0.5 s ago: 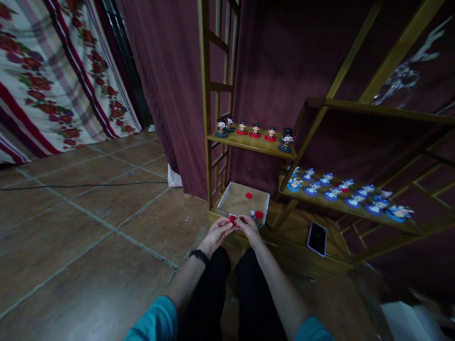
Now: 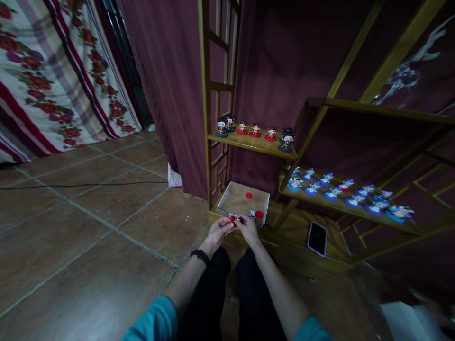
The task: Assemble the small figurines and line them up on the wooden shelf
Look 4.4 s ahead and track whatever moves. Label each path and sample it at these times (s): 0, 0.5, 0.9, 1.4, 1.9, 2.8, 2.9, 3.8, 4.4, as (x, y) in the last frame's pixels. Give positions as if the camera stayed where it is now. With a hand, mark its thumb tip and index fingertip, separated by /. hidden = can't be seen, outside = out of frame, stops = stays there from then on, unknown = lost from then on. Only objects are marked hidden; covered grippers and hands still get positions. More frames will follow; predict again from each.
left hand: (233, 226)/(232, 222) (233, 225)/(230, 224) (230, 223)/(227, 223) (231, 224)/(230, 223) (232, 226)/(231, 223) (232, 224)/(229, 220) (233, 224)/(229, 221) (227, 231)/(231, 226) (227, 232)/(231, 226)

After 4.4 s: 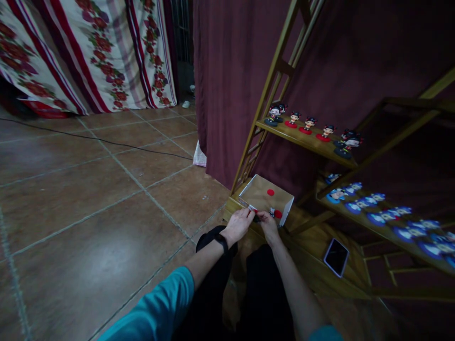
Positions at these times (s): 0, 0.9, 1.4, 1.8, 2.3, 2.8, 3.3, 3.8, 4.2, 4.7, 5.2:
red round figurine base: (255, 212) (256, 215) (256, 215) (256, 215) (257, 215) (258, 217) (257, 214) (249, 215) (251, 221) (250, 229) (255, 233)
left hand: (250, 221)/(255, 217) (250, 224)/(256, 220) (250, 224)/(255, 220) (249, 223)/(255, 219) (250, 224)/(256, 221) (250, 225)/(255, 221) (251, 223)/(255, 220) (252, 221)/(251, 216) (254, 220)/(250, 216) (252, 226)/(249, 222) (257, 229)/(254, 227)

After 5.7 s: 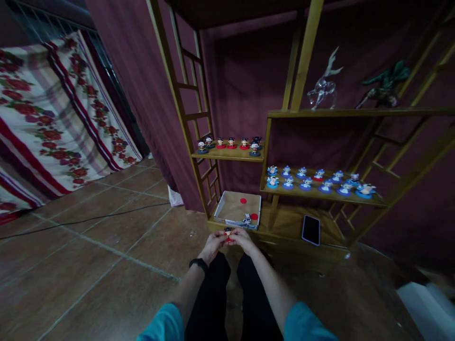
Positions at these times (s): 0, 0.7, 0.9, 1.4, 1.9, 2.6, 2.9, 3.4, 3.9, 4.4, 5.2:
red round figurine base: (229, 241) (229, 236) (229, 236) (229, 233) (227, 226) (228, 227) (229, 226) (228, 230) stops
right hand: (228, 236)/(231, 235) (229, 232)/(231, 232) (230, 231)/(232, 232) (229, 230)/(231, 230) stops

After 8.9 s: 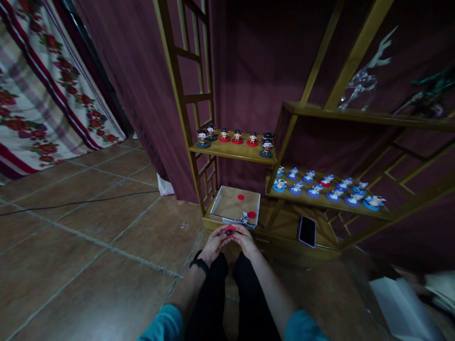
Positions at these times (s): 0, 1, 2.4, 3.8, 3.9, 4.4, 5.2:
red round figurine base: (230, 228) (231, 236) (230, 238) (229, 232) (229, 230) (229, 237) (230, 237)

